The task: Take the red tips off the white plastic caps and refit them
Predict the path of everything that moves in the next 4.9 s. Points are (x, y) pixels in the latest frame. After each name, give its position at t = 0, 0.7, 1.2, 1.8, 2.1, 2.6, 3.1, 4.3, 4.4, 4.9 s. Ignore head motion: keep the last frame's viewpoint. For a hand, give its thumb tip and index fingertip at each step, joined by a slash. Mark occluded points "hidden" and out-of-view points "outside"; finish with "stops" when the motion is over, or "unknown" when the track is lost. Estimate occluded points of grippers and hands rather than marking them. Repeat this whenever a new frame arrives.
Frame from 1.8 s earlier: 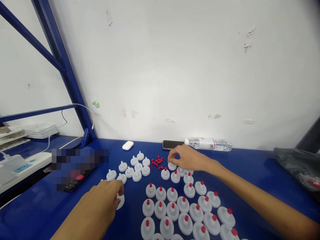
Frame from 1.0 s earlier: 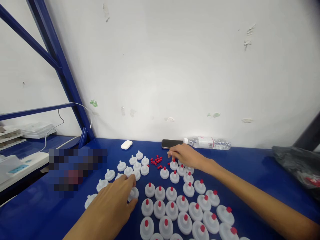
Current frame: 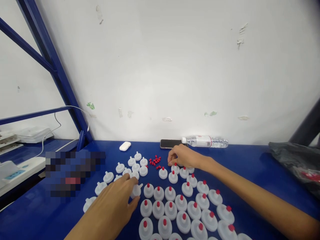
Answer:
white plastic cap: (136, 191) (141, 183) (141, 179) (147, 175) (157, 155) (167, 144) (168, 164) hidden hidden hidden
white plastic cap: (134, 175) (134, 175) (134, 175) (134, 175) (134, 175) (134, 175) (135, 177) (140, 184) (140, 183) (142, 171)
left hand: (133, 193)/(137, 189) (140, 186)/(143, 180) (142, 182)/(144, 178) (143, 178)/(151, 166) (141, 169)/(143, 156) (133, 164)/(137, 161) (134, 177)/(137, 177) (138, 187)/(142, 181) (138, 186)/(143, 178) (137, 176)/(143, 169)
right hand: (169, 165)/(170, 166) (153, 178)/(151, 179) (150, 176)/(149, 178) (154, 193)/(137, 166) (154, 164)/(146, 154) (163, 148)/(163, 143) (166, 159)/(168, 161) (163, 169)/(160, 167) (164, 168)/(161, 168) (161, 159)/(156, 159)

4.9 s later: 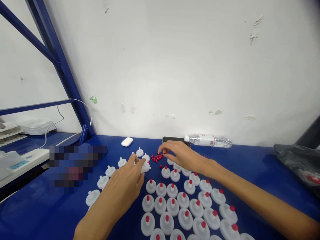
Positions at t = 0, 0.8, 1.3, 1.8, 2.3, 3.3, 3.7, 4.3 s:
white plastic cap: (145, 167) (147, 162) (159, 150) (167, 141) (176, 152) hidden hidden hidden
white plastic cap: (146, 166) (146, 166) (146, 166) (146, 166) (146, 166) (147, 176) (147, 173) (148, 164)
small red tip: hidden (155, 162) (160, 148) (164, 137) hidden hidden hidden hidden
left hand: (140, 171)/(145, 164) (148, 167)/(151, 154) (149, 162)/(151, 152) (144, 165)/(149, 161) (143, 168)/(150, 156) (142, 180)/(148, 169) (146, 175)/(149, 170) (146, 166)/(150, 159)
right hand: (164, 156)/(159, 155) (155, 173)/(151, 154) (159, 156)/(152, 148) (165, 143)/(163, 139) (173, 151)/(174, 152) (162, 168)/(163, 170) (155, 166)/(152, 164) (154, 163)/(155, 163)

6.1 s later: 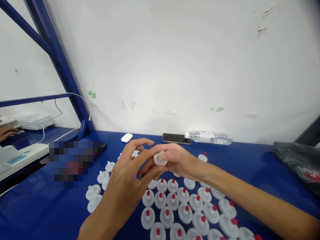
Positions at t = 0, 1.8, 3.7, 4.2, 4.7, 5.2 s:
white plastic cap: (161, 159) (213, 169) hidden hidden hidden hidden
white plastic cap: (94, 204) hidden (104, 186) (120, 186) (134, 185) (147, 185)
right hand: (157, 158)/(143, 164) (216, 157)/(211, 161) (132, 199)/(144, 175) (171, 187)/(170, 169) (160, 174)/(164, 158) (164, 166)/(158, 159)

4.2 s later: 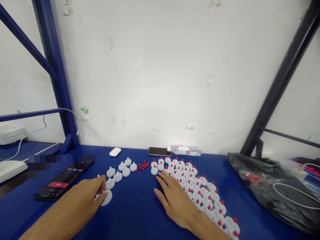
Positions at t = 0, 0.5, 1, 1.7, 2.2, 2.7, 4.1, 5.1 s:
white plastic cap: (113, 194) (125, 193) (136, 192) (139, 192) (137, 195) (136, 187) (146, 182) (153, 172)
white plastic cap: (99, 196) (99, 196) (99, 196) (99, 196) (99, 196) (99, 196) (102, 194) (115, 201)
small red tip: hidden hidden hidden hidden (142, 182) (141, 185) (147, 176) (153, 168)
right hand: (156, 191)/(155, 177) (147, 182)/(150, 169) (150, 176)/(146, 170) (147, 173)/(145, 175) (142, 183)/(139, 182) (140, 189)/(138, 187) (147, 179)/(145, 177) (139, 185)/(133, 180)

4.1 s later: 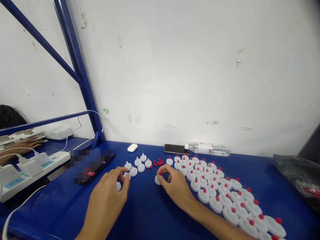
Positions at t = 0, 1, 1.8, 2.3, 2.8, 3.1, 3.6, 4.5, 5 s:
white plastic cap: (158, 179) (163, 170) stops
white plastic cap: (118, 186) (130, 194) (140, 181) (140, 181) (139, 181) (137, 180) (144, 183) (145, 184) (146, 185)
small red tip: (160, 173) (166, 166) stops
left hand: (130, 175)/(128, 172) (126, 187)/(129, 191) (140, 182)/(142, 178) (141, 182)/(142, 175) (140, 181)/(141, 175) (140, 179)/(138, 175) (147, 181)/(147, 180) (149, 186)/(149, 177) (153, 186)/(154, 179)
right hand: (160, 177)/(158, 174) (152, 182)/(147, 176) (158, 177)/(154, 168) (154, 181)/(148, 168) (154, 182)/(147, 172) (153, 182)/(148, 175) (152, 184)/(147, 177) (153, 174)/(150, 176) (150, 182)/(148, 181)

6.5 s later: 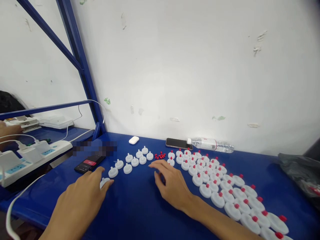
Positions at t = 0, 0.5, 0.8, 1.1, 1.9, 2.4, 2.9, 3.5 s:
white plastic cap: (105, 183) (122, 188) (130, 187) (139, 183) (150, 179) (151, 175) stops
small red tip: hidden hidden hidden hidden (153, 167) (155, 171) (154, 175) hidden
left hand: (108, 177)/(104, 176) (115, 189)/(119, 187) (126, 188)/(130, 187) (135, 185)/(141, 181) (151, 182)/(154, 176) (154, 178)/(154, 170) (158, 176)/(160, 171) (156, 173)/(155, 171)
right hand: (158, 173)/(149, 165) (159, 172)/(159, 159) (159, 172)/(156, 160) (160, 171)/(154, 166) (158, 166)/(151, 168) (156, 168)/(154, 170) (152, 180)/(147, 171) (156, 176)/(149, 170)

